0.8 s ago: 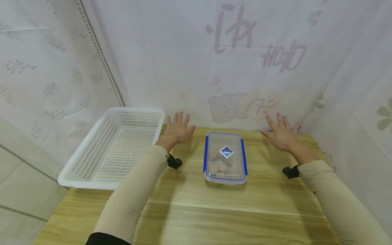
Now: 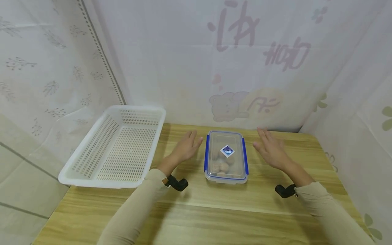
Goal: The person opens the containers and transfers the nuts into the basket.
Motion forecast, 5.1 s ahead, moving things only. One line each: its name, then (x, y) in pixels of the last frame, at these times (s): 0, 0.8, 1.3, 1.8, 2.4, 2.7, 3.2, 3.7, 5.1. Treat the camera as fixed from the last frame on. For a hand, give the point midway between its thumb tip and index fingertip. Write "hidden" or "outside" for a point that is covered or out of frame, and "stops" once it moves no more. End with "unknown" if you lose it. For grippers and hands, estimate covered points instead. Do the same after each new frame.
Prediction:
left hand: (194, 134) (203, 141) stops
right hand: (252, 135) (241, 146) (240, 149) (240, 150) (243, 153) (244, 151) (237, 147) stops

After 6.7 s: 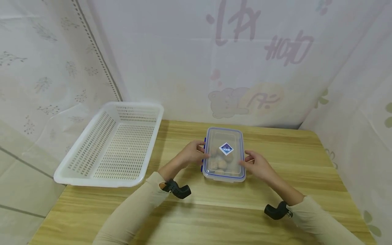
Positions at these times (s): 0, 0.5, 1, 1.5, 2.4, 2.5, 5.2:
clear plastic lid with blue trim: (225, 152) (225, 153) (225, 151) (230, 141) (236, 122) (237, 128) (279, 168)
left hand: (204, 151) (204, 151) (204, 150) (207, 134) (210, 118) (212, 119) unknown
right hand: (237, 157) (236, 159) (237, 157) (243, 141) (254, 126) (255, 126) (295, 166)

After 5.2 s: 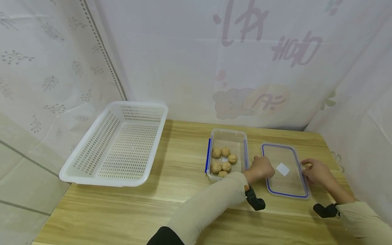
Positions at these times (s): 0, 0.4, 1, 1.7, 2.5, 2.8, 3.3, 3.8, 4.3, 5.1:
walnut: (225, 152) (225, 152) (225, 152) (225, 152) (225, 152) (225, 152) (229, 151) (230, 150) (233, 126) hidden
right hand: (301, 168) (302, 166) (285, 154) (257, 152) (243, 155) stops

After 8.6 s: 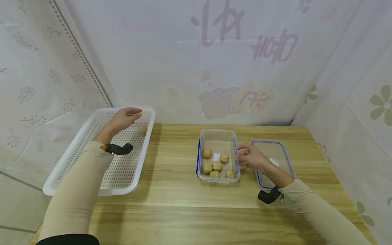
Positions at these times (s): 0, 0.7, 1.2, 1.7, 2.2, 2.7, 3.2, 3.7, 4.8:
walnut: (224, 158) (224, 158) (224, 158) (224, 158) (224, 158) (224, 158) (225, 158) (226, 149) (195, 119)
left hand: (136, 112) (168, 112) (198, 127) (215, 136) (223, 148) (224, 158) (224, 160) (224, 151) (193, 119)

